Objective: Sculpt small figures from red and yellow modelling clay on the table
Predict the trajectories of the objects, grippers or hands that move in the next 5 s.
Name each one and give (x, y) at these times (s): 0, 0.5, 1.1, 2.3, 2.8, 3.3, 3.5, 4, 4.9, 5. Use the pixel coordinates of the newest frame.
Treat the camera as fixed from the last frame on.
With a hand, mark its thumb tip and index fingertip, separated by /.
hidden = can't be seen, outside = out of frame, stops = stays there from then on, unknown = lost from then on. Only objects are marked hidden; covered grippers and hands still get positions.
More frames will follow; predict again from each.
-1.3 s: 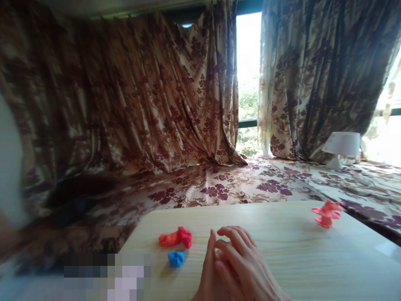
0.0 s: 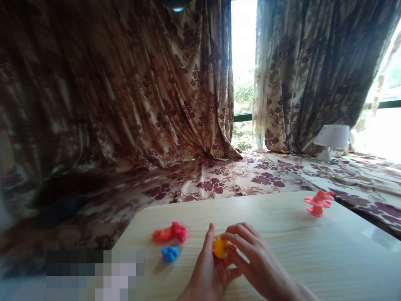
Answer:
yellow modelling clay: (220, 247) (216, 255) hidden hidden (284, 272) hidden hidden hidden hidden hidden
left hand: (217, 227)/(226, 236) (213, 226)/(221, 241) (234, 253)/(228, 231) stops
right hand: (227, 250)/(217, 242) (229, 258)/(218, 250) (257, 284)/(238, 270) (266, 269)/(253, 244) (276, 267)/(264, 248) (283, 277)/(267, 252) outside/(252, 275) (270, 295)/(253, 265) outside/(261, 272) (275, 279)/(264, 250)

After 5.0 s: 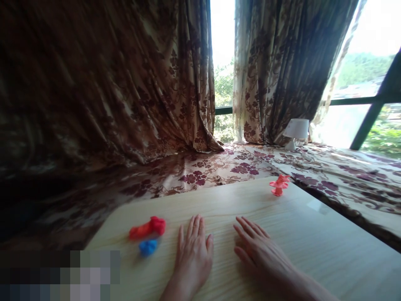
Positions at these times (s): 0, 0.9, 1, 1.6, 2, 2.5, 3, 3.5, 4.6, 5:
right hand: (243, 252)/(235, 231) (250, 242)/(234, 234) (247, 246)/(232, 236) (261, 251)/(245, 240) (261, 280)/(244, 253) (254, 269)/(242, 246) (249, 263)/(240, 241) (249, 271)/(236, 245) (264, 258)/(252, 238) (258, 269)/(244, 249)

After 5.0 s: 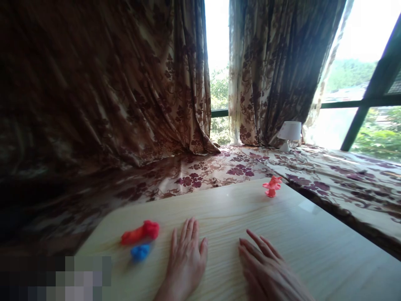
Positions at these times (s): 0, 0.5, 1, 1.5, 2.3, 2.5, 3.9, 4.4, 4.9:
yellow modelling clay: hidden hidden hidden hidden hidden hidden hidden (281, 285) (206, 217)
left hand: (203, 240)/(197, 221) (203, 239)/(197, 221) (203, 238)/(197, 221) (204, 239)/(197, 220) (204, 239)/(197, 221) (204, 239)/(197, 221) (205, 238)/(198, 221) (202, 234)/(200, 215) (207, 216)/(207, 206)
right hand: (250, 269)/(237, 250) (251, 279)/(239, 252) (254, 290)/(237, 267) (253, 278)/(240, 253) (277, 293)/(256, 268) unknown

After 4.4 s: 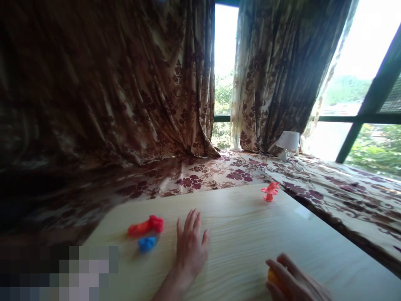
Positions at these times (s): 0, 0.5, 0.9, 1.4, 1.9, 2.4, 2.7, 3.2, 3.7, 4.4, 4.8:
yellow modelling clay: (274, 277) (209, 215) (200, 224) (201, 221) (203, 221) (203, 219) (202, 220) (197, 221) (200, 225) (201, 222) (203, 229)
left hand: (204, 231)/(203, 214) (211, 213)/(211, 205) (193, 208)/(204, 219) (194, 210)/(207, 223) unknown
right hand: (271, 278)/(264, 265) (212, 199)/(206, 212) (202, 231)/(200, 208) (205, 230)/(200, 209) (206, 228)/(200, 209) (206, 229)/(201, 206) (203, 227)/(199, 211) (203, 230)/(198, 213) (201, 234)/(198, 218) (203, 230)/(201, 218) (199, 233)/(198, 232)

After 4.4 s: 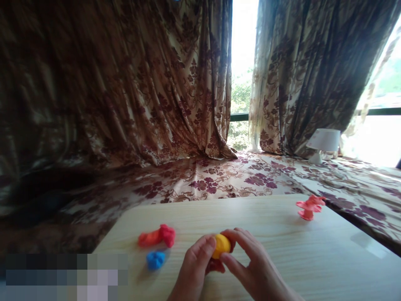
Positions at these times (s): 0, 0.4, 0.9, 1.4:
yellow modelling clay: (221, 246) (223, 256) (230, 255) (251, 264)
left hand: (214, 236)/(228, 244) (219, 238)/(231, 256) (210, 253)/(217, 243) (213, 256)/(216, 247)
right hand: (222, 257)/(220, 239) (218, 260)/(217, 258) (231, 255)/(224, 250) (256, 264)/(250, 266)

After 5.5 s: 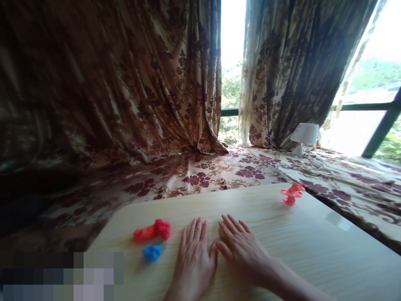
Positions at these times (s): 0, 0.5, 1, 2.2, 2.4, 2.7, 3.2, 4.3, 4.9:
yellow modelling clay: hidden hidden hidden (211, 228) (212, 232) (211, 233) (212, 239) (213, 242) (208, 248)
left hand: (215, 242)/(207, 222) (215, 241)/(207, 222) (215, 241)/(206, 222) (217, 231)/(219, 221) (218, 235)/(219, 219) (216, 237)/(220, 223) (214, 234)/(221, 239) (215, 244)/(217, 237) (208, 237)/(216, 255)
right hand: (220, 249)/(219, 227) (227, 275)/(218, 245) unknown

